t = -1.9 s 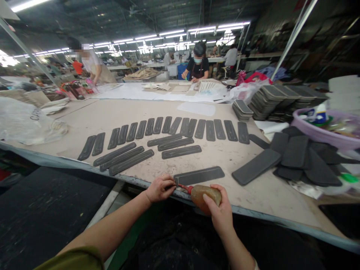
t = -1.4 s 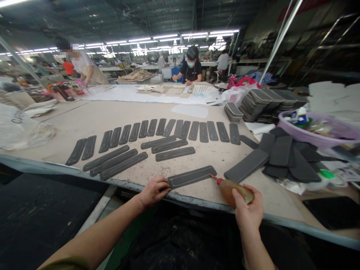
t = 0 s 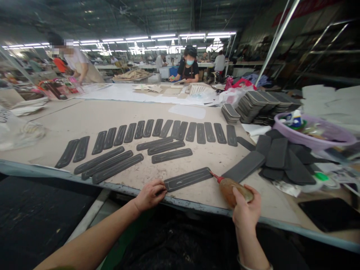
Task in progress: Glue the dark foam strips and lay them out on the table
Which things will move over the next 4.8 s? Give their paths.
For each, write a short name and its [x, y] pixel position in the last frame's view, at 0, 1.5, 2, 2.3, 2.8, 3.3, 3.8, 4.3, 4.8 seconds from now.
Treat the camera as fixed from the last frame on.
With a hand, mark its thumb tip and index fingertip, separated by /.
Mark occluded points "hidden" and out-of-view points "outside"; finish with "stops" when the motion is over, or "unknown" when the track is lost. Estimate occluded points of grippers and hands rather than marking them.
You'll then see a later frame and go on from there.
amber glue bottle with red nozzle: [234, 191] hidden hidden hidden [256, 202] [267, 206] [279, 209] [248, 202] [210, 197]
dark foam strip: [188, 179] [143, 174] [133, 176] [131, 176] stops
dark foam strip: [244, 167] [244, 167] [244, 167] [244, 167] [244, 167] [244, 167] [248, 165] [196, 178] [191, 175]
left hand: [166, 191]/[167, 192] [114, 185]/[117, 186] [99, 190]/[103, 190] [99, 187]/[102, 186] [110, 174]/[110, 172] [223, 182]/[220, 178] [231, 177]/[229, 178] [176, 184]/[178, 187] [172, 192]/[175, 191]

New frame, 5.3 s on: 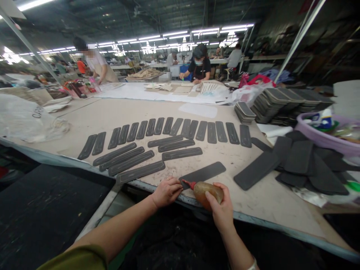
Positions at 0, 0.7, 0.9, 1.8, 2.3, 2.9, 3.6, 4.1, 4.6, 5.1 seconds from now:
amber glue bottle with red nozzle: [207, 194] [239, 184] [225, 190] [229, 193] [223, 190] [242, 184] [247, 189] [251, 193] [301, 215] [290, 211]
dark foam strip: [202, 174] [201, 175] [202, 174] [201, 174] [202, 174] [201, 174] [202, 174] [203, 173] [220, 148] [227, 151]
left hand: [182, 189]/[185, 190] [182, 189]/[184, 189] [182, 189]/[184, 190] [182, 189]/[183, 191] [183, 189]/[183, 190] [183, 188]/[183, 190] [183, 187]/[183, 190] [183, 187]/[183, 189] [200, 154]/[198, 154] [206, 151]/[206, 151]
right hand: [209, 191]/[215, 185] [241, 180]/[251, 180] [228, 187]/[235, 182] [231, 189]/[238, 185] [226, 188]/[232, 182] [245, 181]/[254, 179] unknown

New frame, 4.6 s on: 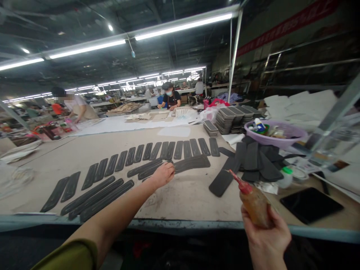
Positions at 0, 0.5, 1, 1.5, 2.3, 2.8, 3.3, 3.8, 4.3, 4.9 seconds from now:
amber glue bottle with red nozzle: [255, 205] [248, 204] [248, 204] [249, 204] [246, 204] [211, 206] [191, 208] [192, 207] [193, 206] [213, 194]
dark foam strip: [191, 163] [201, 164] stops
dark foam strip: [224, 177] [224, 177] [224, 177] [225, 175] [204, 183] [179, 188] [177, 188] [182, 193] stops
left hand: [175, 172]/[174, 173] [183, 169]/[183, 168] [184, 167]/[184, 169] [220, 192]/[215, 190] [191, 191]/[191, 191] [162, 208]/[166, 204] [162, 213]/[167, 213] stops
right hand: [267, 206]/[265, 199] [260, 203]/[256, 195] [259, 202]/[255, 195] [261, 204]/[258, 196] [256, 203]/[255, 197] [216, 201]/[220, 195] [191, 205]/[198, 196] [191, 204]/[199, 195] [191, 202]/[199, 196] [211, 191]/[222, 186]

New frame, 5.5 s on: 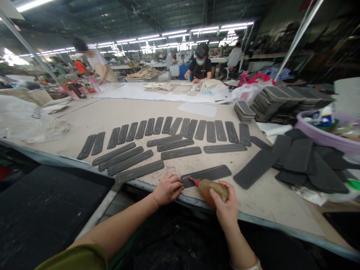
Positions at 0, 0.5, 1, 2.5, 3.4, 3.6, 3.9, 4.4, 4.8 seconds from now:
amber glue bottle with red nozzle: [212, 192] [221, 193] [211, 194] [247, 196] [223, 195] [243, 189] [254, 190] [256, 195] [256, 196]
right hand: [214, 189]/[220, 184] [222, 191]/[230, 185] [213, 191]/[219, 185] [248, 191]/[260, 189] [226, 192]/[233, 186] [243, 186]/[254, 185] [255, 186]/[268, 187] [258, 190]/[270, 191] [261, 191]/[271, 192]

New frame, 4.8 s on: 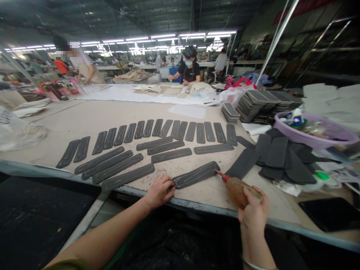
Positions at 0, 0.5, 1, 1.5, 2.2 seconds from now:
amber glue bottle with red nozzle: [242, 193] [234, 185] [242, 192] [245, 196] [239, 191]
right hand: [246, 188]/[255, 188] [238, 180]/[247, 181] [244, 186]/[254, 186] [247, 192]/[260, 192] [240, 188]/[251, 186]

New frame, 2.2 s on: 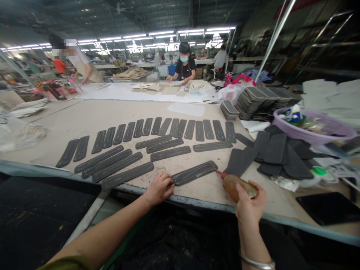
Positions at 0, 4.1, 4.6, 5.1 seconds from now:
amber glue bottle with red nozzle: [238, 187] hidden hidden [258, 197]
dark foam strip: [195, 173] [45, 208] [44, 211] hidden
left hand: [172, 185]/[173, 185] [74, 216]/[70, 215] [71, 219]/[72, 218] [118, 198]/[123, 193]

